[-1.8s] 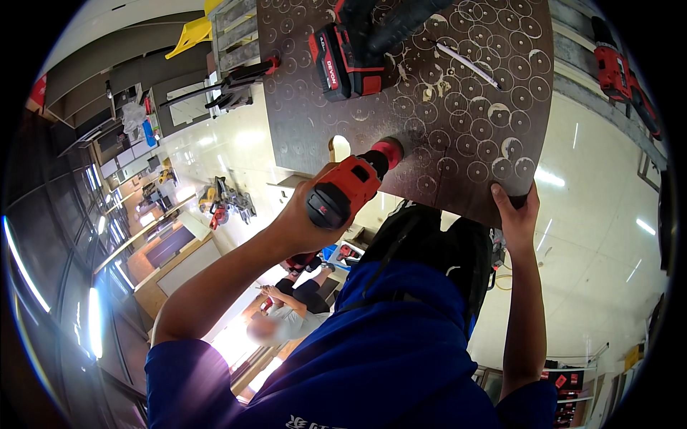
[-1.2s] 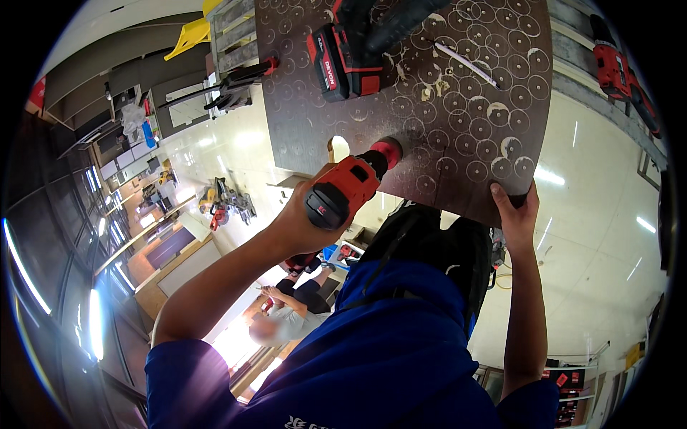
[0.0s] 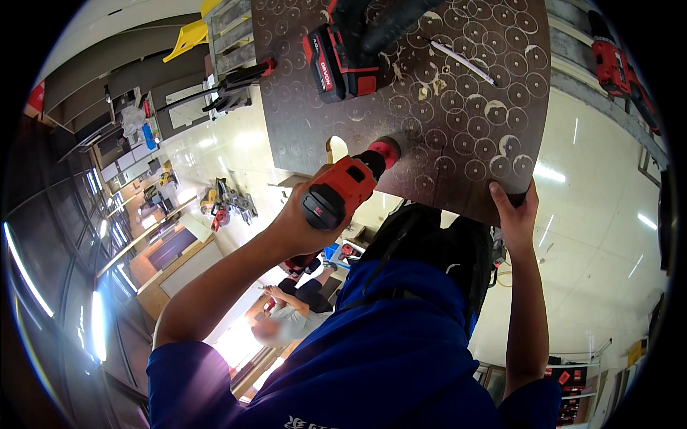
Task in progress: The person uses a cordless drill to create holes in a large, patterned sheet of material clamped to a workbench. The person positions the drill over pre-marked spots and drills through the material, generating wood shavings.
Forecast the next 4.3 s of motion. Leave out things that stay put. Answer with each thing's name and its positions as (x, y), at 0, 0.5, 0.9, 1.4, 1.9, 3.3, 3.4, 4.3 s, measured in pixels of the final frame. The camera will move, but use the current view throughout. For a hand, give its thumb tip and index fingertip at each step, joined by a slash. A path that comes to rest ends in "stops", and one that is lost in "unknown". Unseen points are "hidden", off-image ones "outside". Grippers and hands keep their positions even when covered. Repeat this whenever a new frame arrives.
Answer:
red and black cordless drill with hole saw: (345, 186) (345, 186) (343, 187) (333, 191) stops
left hand: (348, 220)/(354, 188) (349, 220)/(354, 188) (348, 221)/(353, 191) (341, 222)/(344, 197) (339, 216)/(341, 201) (344, 218)/(347, 197) stops

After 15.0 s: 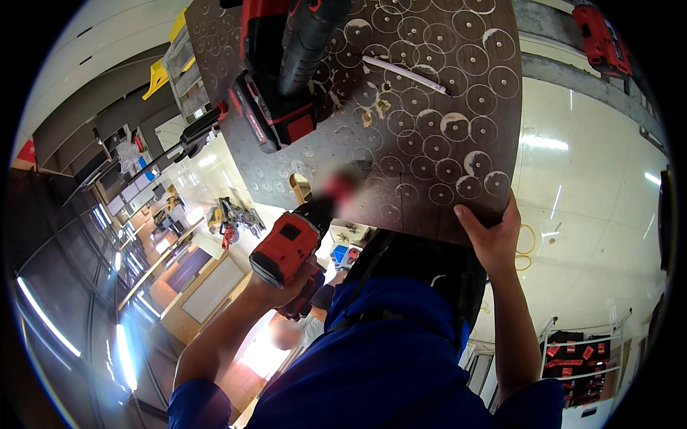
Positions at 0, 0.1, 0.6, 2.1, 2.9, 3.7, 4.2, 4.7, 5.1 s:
red and black cordless drill with hole saw: (288, 241) (288, 241) (287, 242) (297, 221) (293, 222) stops
left hand: (311, 259)/(308, 258) (310, 263)/(309, 254) (310, 265)/(309, 253) (320, 250)/(319, 240) stops

